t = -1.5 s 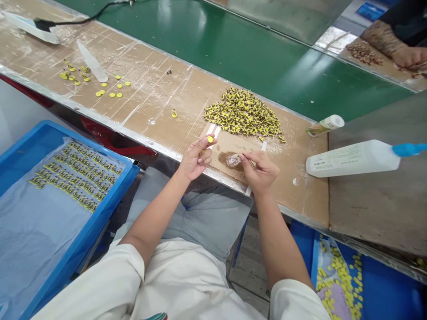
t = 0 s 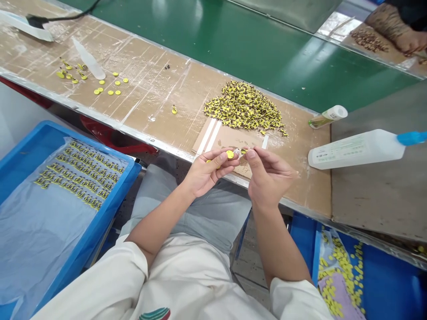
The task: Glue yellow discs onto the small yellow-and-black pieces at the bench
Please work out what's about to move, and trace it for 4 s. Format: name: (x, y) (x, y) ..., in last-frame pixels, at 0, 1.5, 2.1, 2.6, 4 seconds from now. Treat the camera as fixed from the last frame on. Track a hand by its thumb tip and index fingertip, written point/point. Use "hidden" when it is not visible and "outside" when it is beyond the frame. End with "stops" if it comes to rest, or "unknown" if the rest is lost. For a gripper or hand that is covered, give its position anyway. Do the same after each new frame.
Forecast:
yellow disc: (230, 155) (225, 155) (217, 154) (192, 146) hidden
small yellow-and-black piece: (243, 152) (227, 156) (218, 153) (190, 145) (177, 111)
small bunch of yellow discs: (208, 162) (203, 165) hidden hidden (149, 154)
left hand: (228, 155)/(232, 149) (226, 157)/(227, 152) (216, 158)/(219, 152) (187, 148)/(190, 143) (141, 136)/(158, 130)
right hand: (249, 153)/(256, 148) (232, 158)/(237, 153) (222, 154)/(226, 150) (193, 146)/(198, 140) (177, 114)/(182, 108)

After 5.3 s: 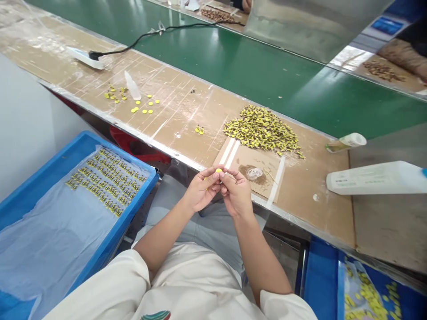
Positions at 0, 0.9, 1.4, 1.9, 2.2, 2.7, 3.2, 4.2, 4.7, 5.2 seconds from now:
yellow disc: (219, 172) (219, 165) (217, 166) (218, 166) (222, 161) (238, 158) (236, 159) (237, 159) (237, 159) (239, 163)
small yellow-and-black piece: hidden hidden hidden hidden (289, 156) (266, 170) (263, 171) (262, 170) (263, 171) (275, 173)
left hand: (219, 174)/(222, 167) (220, 167)/(220, 161) (216, 167)/(216, 162) (218, 169)/(219, 163) (221, 163)/(222, 157) (238, 158)/(240, 154) (236, 159)/(239, 155) (237, 160)/(238, 155) (237, 161)/(238, 155) (238, 165)/(240, 159)
right hand: (221, 173)/(227, 171) (278, 154)/(278, 154) unknown

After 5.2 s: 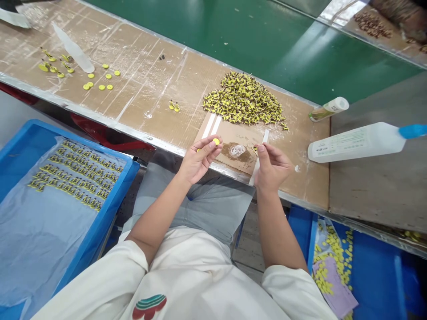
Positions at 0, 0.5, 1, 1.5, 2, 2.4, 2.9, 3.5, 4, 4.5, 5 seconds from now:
yellow disc: (216, 141) (230, 155) (232, 157) (232, 157) (232, 159) (230, 159) (223, 158) (203, 155) (188, 153) (184, 151) (174, 145)
small yellow-and-black piece: (255, 148) (248, 153) (240, 157) (237, 158) (235, 160) (232, 160) (225, 160) (205, 157) (189, 153) (185, 152) (176, 144)
small bunch of yellow discs: (198, 150) (208, 161) (209, 163) (210, 163) (209, 165) (207, 166) (201, 170) hidden hidden hidden (158, 164)
left hand: (215, 144)/(216, 136) (228, 156)/(231, 149) (231, 158)/(236, 152) (231, 159)/(235, 153) (230, 160)/(235, 155) (229, 160)/(232, 155) (226, 164)/(227, 154) (204, 161)/(205, 150) (188, 160)/(190, 149) (182, 157)/(184, 146) (174, 150)/(174, 140)
right hand: (259, 147)/(262, 144) (255, 154)/(257, 150) (247, 159)/(251, 153) (243, 159)/(248, 154) (241, 161)/(246, 157) (237, 160)/(241, 156) (230, 158)/(235, 155) (210, 154)/(215, 151) (194, 152)/(200, 150) (188, 151)/(194, 148) (179, 144)/(186, 138)

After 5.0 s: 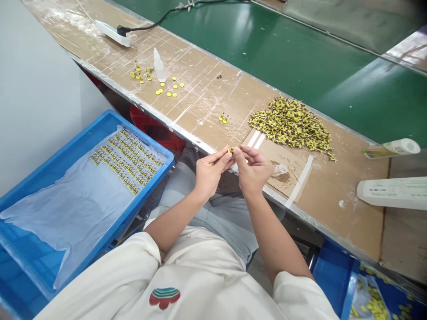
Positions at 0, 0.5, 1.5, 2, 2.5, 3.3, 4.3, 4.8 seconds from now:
yellow disc: (230, 150) (235, 133) (229, 124) stops
small yellow-and-black piece: (232, 150) (238, 132) (231, 120) stops
yellow disc: hidden hidden (200, 157) (216, 167) (259, 181) (248, 163) stops
small yellow-and-black piece: hidden hidden hidden hidden hidden hidden (309, 159) (293, 167)
small bunch of yellow discs: (212, 164) (208, 163) (200, 163) (215, 171) hidden hidden hidden hidden
left hand: (232, 155)/(230, 146) (213, 143)/(218, 138) (195, 141)/(214, 138) (217, 149)/(234, 150) (262, 182)/(264, 176) (247, 165)/(247, 158) (250, 167)/(252, 158) (249, 166)/(251, 160)
right hand: (236, 150)/(240, 147) (239, 132)/(245, 129) (228, 133)/(230, 128) (220, 167)/(222, 156) (266, 181)/(264, 171) unknown

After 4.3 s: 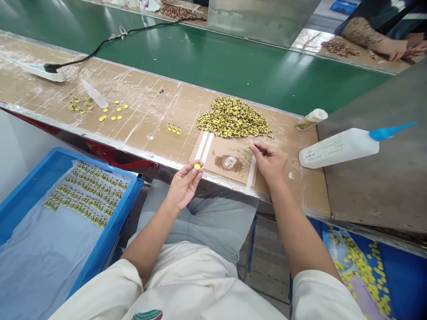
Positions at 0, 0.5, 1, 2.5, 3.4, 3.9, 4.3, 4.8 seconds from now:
yellow disc: (197, 166) (197, 168) (197, 168) (201, 169) (206, 176) (206, 176) (205, 177) (202, 176)
small yellow-and-black piece: (250, 148) (235, 159) (235, 159) (246, 161) (209, 176) (208, 176) (206, 178) (204, 176)
left hand: (196, 170)/(196, 161) (196, 169)/(197, 163) (196, 170)/(196, 163) (199, 171)/(200, 165) (204, 177)/(208, 171) (205, 178)/(207, 172) stops
right hand: (252, 149)/(254, 144) (238, 161)/(240, 156) (238, 161)/(240, 155) (250, 162)/(252, 158) (214, 178)/(217, 172) (212, 180)/(214, 173) (211, 181)/(213, 174) (209, 179)/(210, 174)

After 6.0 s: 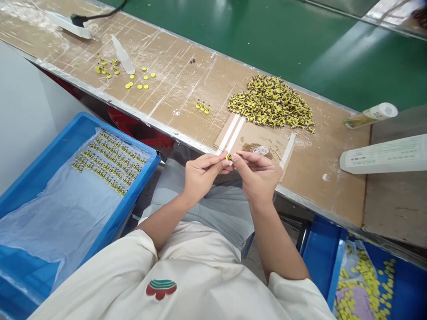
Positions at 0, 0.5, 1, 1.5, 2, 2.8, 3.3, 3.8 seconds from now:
yellow disc: (228, 157) (216, 153) (205, 145) (212, 118) stops
small yellow-and-black piece: (230, 157) (218, 153) (207, 144) (214, 117) (212, 113) stops
yellow disc: hidden hidden hidden hidden (179, 162) (185, 164) (218, 165) (232, 170)
left hand: (229, 164)/(229, 153) (218, 159)/(219, 149) (207, 151)/(206, 139) (186, 137)/(199, 134) (178, 140)/(190, 139) (184, 143)/(198, 142) (212, 156)/(221, 153) (230, 169)/(235, 165)
right hand: (233, 157)/(237, 152) (222, 153)/(226, 149) (211, 143)/(216, 138) (217, 116)/(220, 114) (213, 114)/(216, 109) (191, 169)/(189, 161) (222, 166)/(226, 158) (237, 173)/(237, 164)

